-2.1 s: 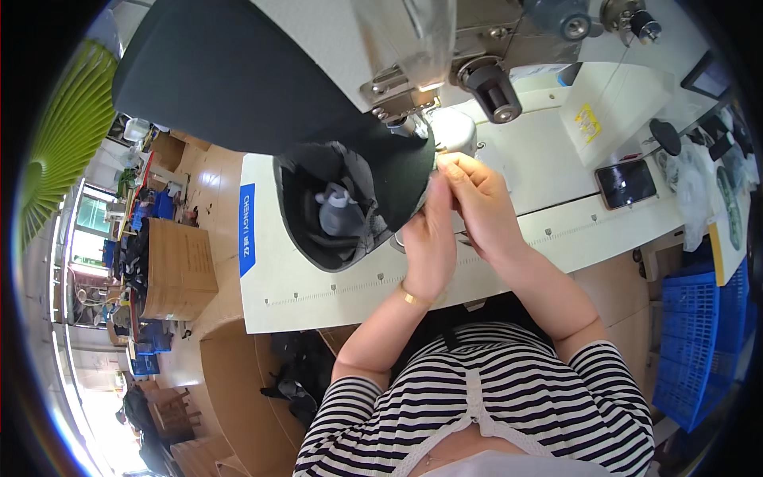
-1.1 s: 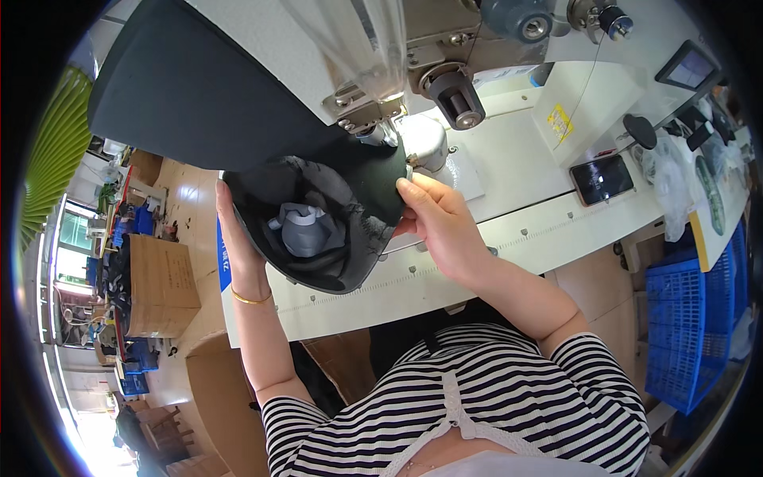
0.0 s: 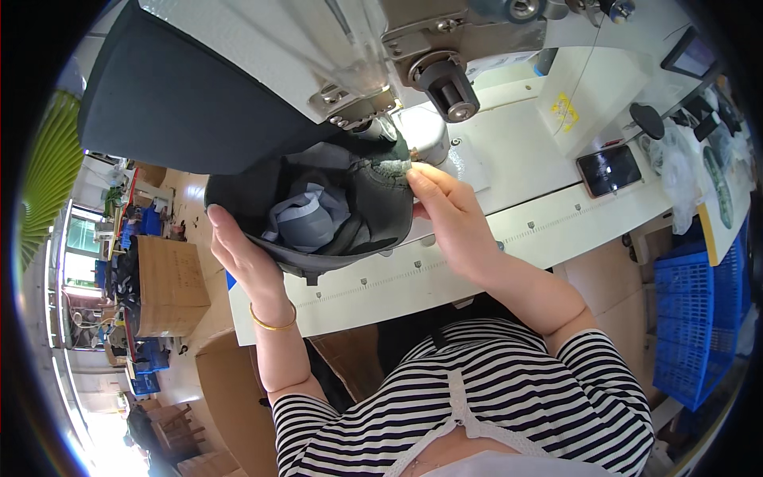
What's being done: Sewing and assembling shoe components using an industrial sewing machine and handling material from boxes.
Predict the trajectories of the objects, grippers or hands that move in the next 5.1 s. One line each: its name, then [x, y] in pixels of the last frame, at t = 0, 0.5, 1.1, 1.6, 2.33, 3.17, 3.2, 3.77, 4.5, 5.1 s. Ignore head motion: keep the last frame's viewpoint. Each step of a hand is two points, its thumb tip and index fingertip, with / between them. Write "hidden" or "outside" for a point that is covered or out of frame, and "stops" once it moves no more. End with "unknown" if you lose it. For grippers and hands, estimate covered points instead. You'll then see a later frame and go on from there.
black and grey shoe upper: [316, 205] [315, 200] [321, 196] [323, 265] [337, 282] [299, 230] [290, 224] hidden hidden hidden
left hand: [210, 208]/[240, 175] [214, 207]/[241, 174] [238, 189]/[250, 176] [326, 325]/[327, 307] [353, 331]/[360, 325] [313, 286]/[306, 268] [305, 275]/[297, 256] [313, 217]/[298, 194] [402, 403]/[403, 414] [384, 348]/[379, 367]
right hand: [412, 175]/[385, 178] [411, 177]/[388, 176] [398, 196]/[383, 181] [372, 224]/[357, 215] [354, 229]/[337, 219] [396, 237]/[388, 214] [406, 247]/[396, 228] [407, 309]/[396, 312] [272, 347]/[254, 342] [276, 340]/[261, 340]

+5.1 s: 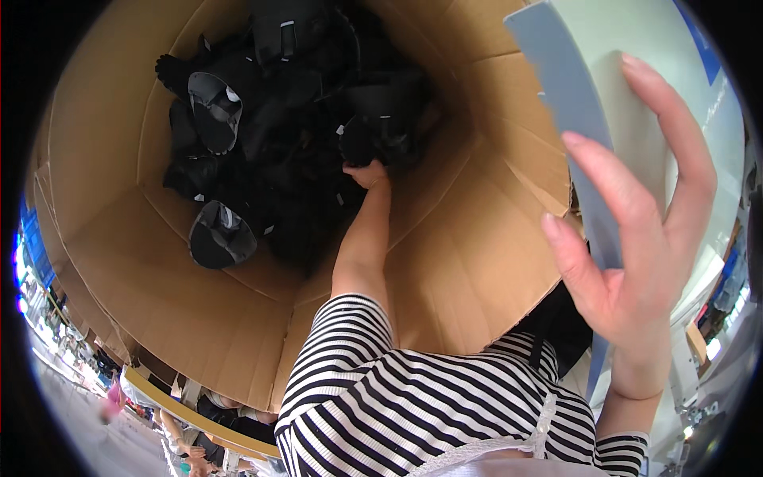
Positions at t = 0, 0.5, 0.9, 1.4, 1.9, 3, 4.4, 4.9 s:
black and grey shoe upper: hidden hidden hidden hidden [335, 242] [634, 348] [683, 381] [694, 395]
left hand: [374, 157]/[339, 162] [360, 132]/[332, 112] [353, 106]/[357, 66] [367, 138]/[364, 136] [287, 272]/[287, 261] [698, 65]/[674, 45] [651, 394]/[672, 364] [670, 409]/[689, 390]
right hand: [576, 204]/[573, 130] [576, 194]/[586, 141] [572, 202]/[594, 144] [574, 189]/[594, 154] [560, 206]/[591, 153] [627, 386]/[636, 369] [663, 406]/[667, 395] [660, 415]/[661, 404]

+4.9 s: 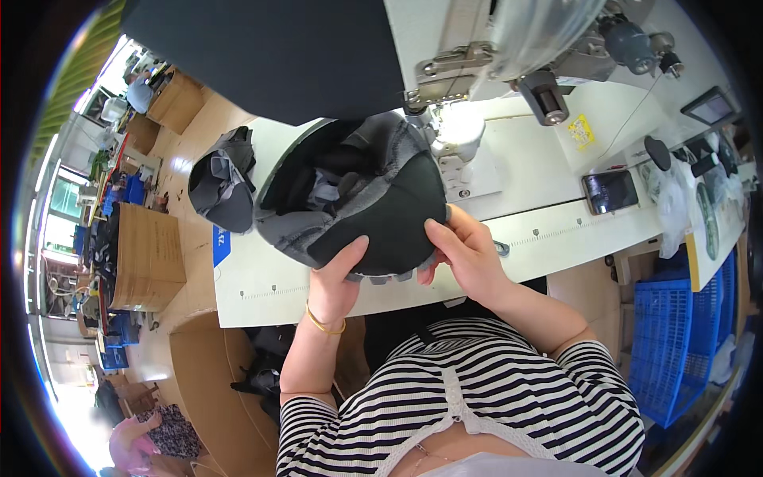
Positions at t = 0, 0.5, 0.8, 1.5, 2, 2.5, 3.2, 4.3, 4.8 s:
black and grey shoe upper: [355, 197] [356, 178] [357, 174] [358, 173] [355, 169] [353, 161] [339, 175] [347, 194] [348, 198]
left hand: [358, 247]/[357, 210] [345, 205]/[354, 182] [347, 201]/[357, 176] [354, 207]/[361, 177] [358, 204]/[367, 173] [371, 184]/[370, 154] [404, 176]/[400, 161] [271, 133]/[303, 122] [245, 131]/[280, 112]
right hand: [431, 224]/[416, 227] [432, 201]/[412, 204] [432, 195]/[414, 204] [434, 193]/[413, 199] [432, 191]/[415, 203] [437, 163]/[424, 184] [444, 158]/[433, 180] [426, 189]/[404, 197] [443, 177]/[418, 186]

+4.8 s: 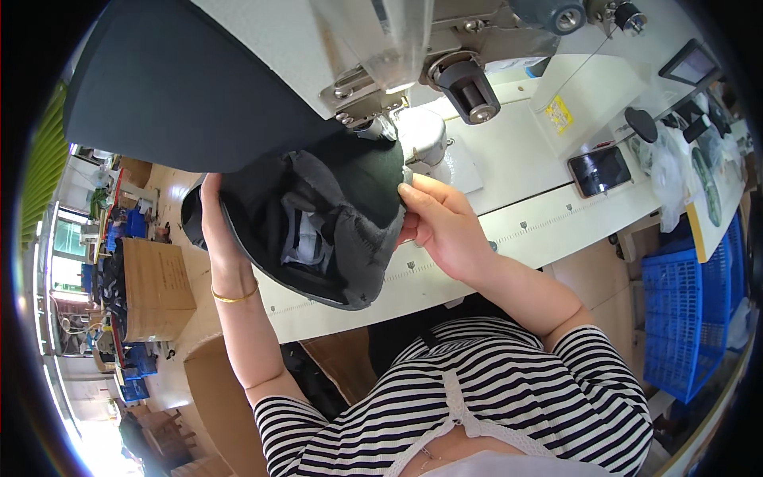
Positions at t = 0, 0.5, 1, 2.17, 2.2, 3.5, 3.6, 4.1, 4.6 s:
black and grey shoe upper: [316, 221] [318, 217] [318, 209] [323, 198] [320, 197] [329, 287] [328, 285] [320, 278] [283, 198]
left hand: [213, 169]/[244, 144] [207, 183]/[228, 156] [210, 194]/[224, 165] [234, 156]/[243, 139] [230, 159]/[240, 143] [370, 344]/[381, 323] [364, 346]/[375, 325] [355, 342]/[365, 322] [222, 228]/[215, 196]
right hand: [407, 186]/[383, 199] [410, 217]/[383, 212] [415, 174]/[393, 179] [411, 175]/[399, 190] [408, 177]/[396, 193] [356, 208]/[325, 211] [361, 206]/[330, 208] [384, 200]/[336, 213] [376, 211]/[347, 199]

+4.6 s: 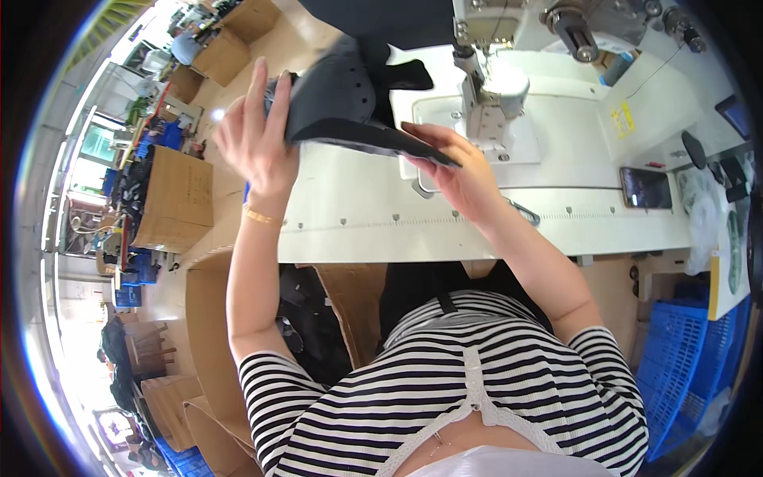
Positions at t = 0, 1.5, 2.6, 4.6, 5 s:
black and grey shoe upper: [358, 105] [369, 117] [357, 137] [338, 147] [338, 147]
thread snips: [525, 212] [525, 212] hidden [535, 158] [520, 108]
metal bobbin housing cover: [508, 86] [508, 86] [510, 91] [543, 102] [543, 102]
left hand: [288, 116]/[293, 81] [307, 104]/[329, 94] [454, 182]/[434, 138] [506, 111]/[488, 71] [497, 112]/[484, 80]
right hand: [440, 147]/[416, 128] [428, 185]/[420, 162] [495, 112]/[511, 70] [524, 139]/[518, 115] [531, 98]/[531, 92]

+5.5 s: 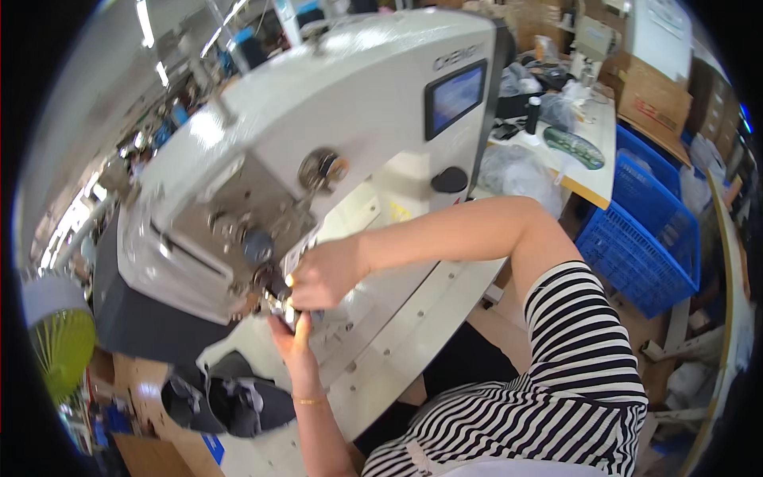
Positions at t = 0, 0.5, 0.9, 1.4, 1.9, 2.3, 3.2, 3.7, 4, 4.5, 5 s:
thread snips: [350, 349] [379, 389] [385, 366] [391, 353] [389, 354] [383, 350] [383, 350] [383, 350] [383, 350] [383, 350] hidden
metal bobbin case: [290, 301] [365, 384] [371, 384] [371, 385] [371, 387] [365, 389] [361, 381] [358, 384] [347, 381] [371, 387] [358, 381]
bobbin with black thread: hidden hidden hidden hidden hidden hidden [368, 375] [366, 381] [350, 379] [375, 385] [361, 379]
left hand: [305, 309]/[285, 294] [366, 387]/[367, 375] [373, 390]/[371, 372] [355, 389]/[336, 379] [375, 387]/[375, 379] [365, 388]/[364, 385] [353, 380]/[360, 371] [354, 384]/[358, 373] [346, 383]/[345, 374] [372, 387]/[374, 374] [355, 385]/[355, 375]
right hand: [313, 291]/[312, 286] [387, 389]/[366, 381] [383, 382]/[372, 381] [387, 362]/[380, 358] [394, 364]/[386, 348] [388, 227]/[382, 211] [371, 382]/[357, 375] [374, 379]/[360, 379] [374, 356]/[372, 369] [358, 331]/[350, 343] [365, 323]/[357, 335]

